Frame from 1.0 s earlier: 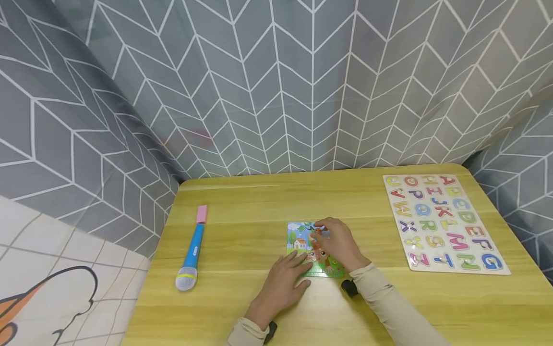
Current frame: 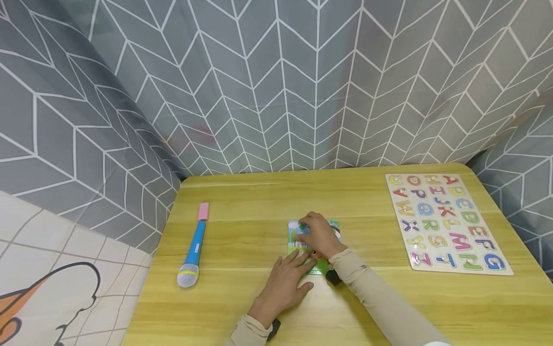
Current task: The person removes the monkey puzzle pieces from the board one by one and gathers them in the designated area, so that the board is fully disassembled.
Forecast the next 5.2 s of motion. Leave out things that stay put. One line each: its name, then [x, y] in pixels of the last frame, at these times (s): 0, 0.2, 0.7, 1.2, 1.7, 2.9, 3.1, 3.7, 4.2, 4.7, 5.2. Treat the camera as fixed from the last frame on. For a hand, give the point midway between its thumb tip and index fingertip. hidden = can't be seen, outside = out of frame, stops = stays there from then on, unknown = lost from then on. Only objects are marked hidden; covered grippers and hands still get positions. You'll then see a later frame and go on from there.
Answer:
corner puzzle piece with sky and leaves: [297, 230] [297, 230] [297, 230] [297, 230] [297, 230] [297, 230] [297, 230] [297, 230] [298, 227] [302, 224] [329, 218]
left hand: [313, 274] [313, 274] [310, 272] [310, 272] [310, 271] [298, 264] stops
right hand: [294, 231] [294, 232] [294, 232] [292, 232] [293, 232] [293, 231] [293, 231] [293, 230] [293, 229] [297, 225] [328, 215]

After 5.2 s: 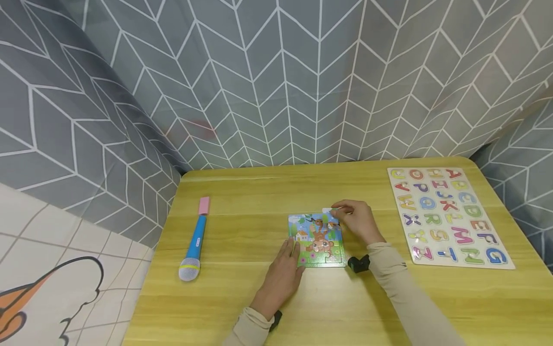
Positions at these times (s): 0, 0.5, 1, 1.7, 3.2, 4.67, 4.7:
corner puzzle piece with sky and leaves: [330, 213] [349, 220] stops
right hand: [330, 210] [351, 214] [349, 215] [347, 215] [338, 213] [307, 224] [307, 224]

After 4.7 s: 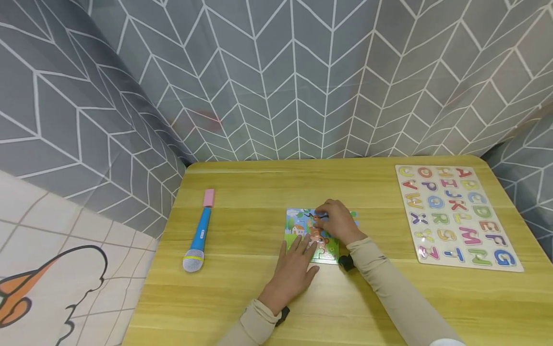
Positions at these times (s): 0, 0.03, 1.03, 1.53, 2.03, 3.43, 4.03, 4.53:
right hand: [312, 220] [312, 220] [308, 220] [298, 222] stops

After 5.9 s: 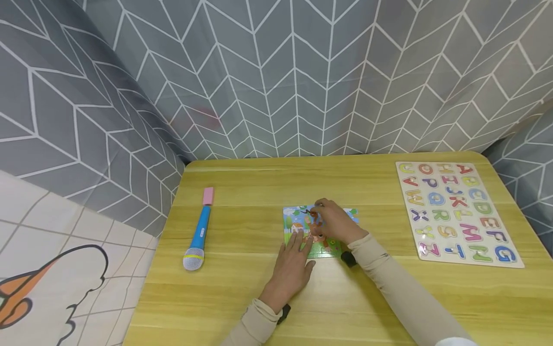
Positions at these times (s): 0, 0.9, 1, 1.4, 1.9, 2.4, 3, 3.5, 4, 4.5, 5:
left hand: [311, 251] [305, 239] [303, 234] [302, 216] [306, 214] [307, 215] [307, 214] [307, 212] [306, 213] [306, 211] [307, 216]
right hand: [308, 224] [325, 239] [325, 239] [325, 239] [325, 238] [325, 238] [326, 239] [320, 238] [311, 247] stops

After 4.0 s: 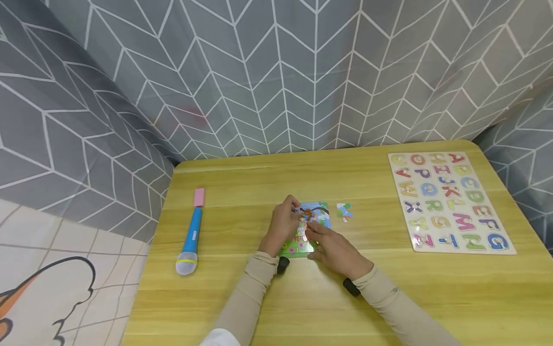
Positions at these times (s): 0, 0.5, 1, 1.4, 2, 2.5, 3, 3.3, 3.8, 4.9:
puzzle piece with tree branch: [302, 210] [303, 210] [303, 211] [303, 211] [303, 212] [303, 212] [305, 216] [302, 211] [295, 200] [297, 212]
left hand: [299, 210] [299, 209] [300, 214] [299, 214] [299, 215] [300, 215] [303, 221] [302, 215] [294, 200] [297, 214]
right hand: [305, 245] [307, 244] [307, 244] [307, 245] [306, 245] [307, 245] [305, 246] [306, 246] [307, 247] [310, 226]

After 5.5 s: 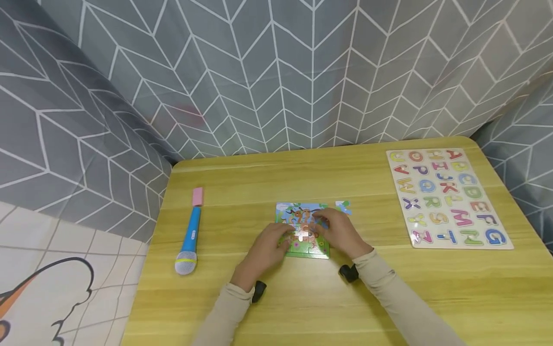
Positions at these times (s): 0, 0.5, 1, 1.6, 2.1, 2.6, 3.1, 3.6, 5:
puzzle piece with tree branch: [299, 211] [299, 211] [297, 211] [296, 211] [325, 209] [363, 207] [363, 208] [364, 206] [356, 206]
left hand: [291, 236] [300, 252] unknown
right hand: [309, 224] [300, 219] [295, 217] [296, 215] [328, 209] [370, 201] [370, 203] [372, 201] [342, 206]

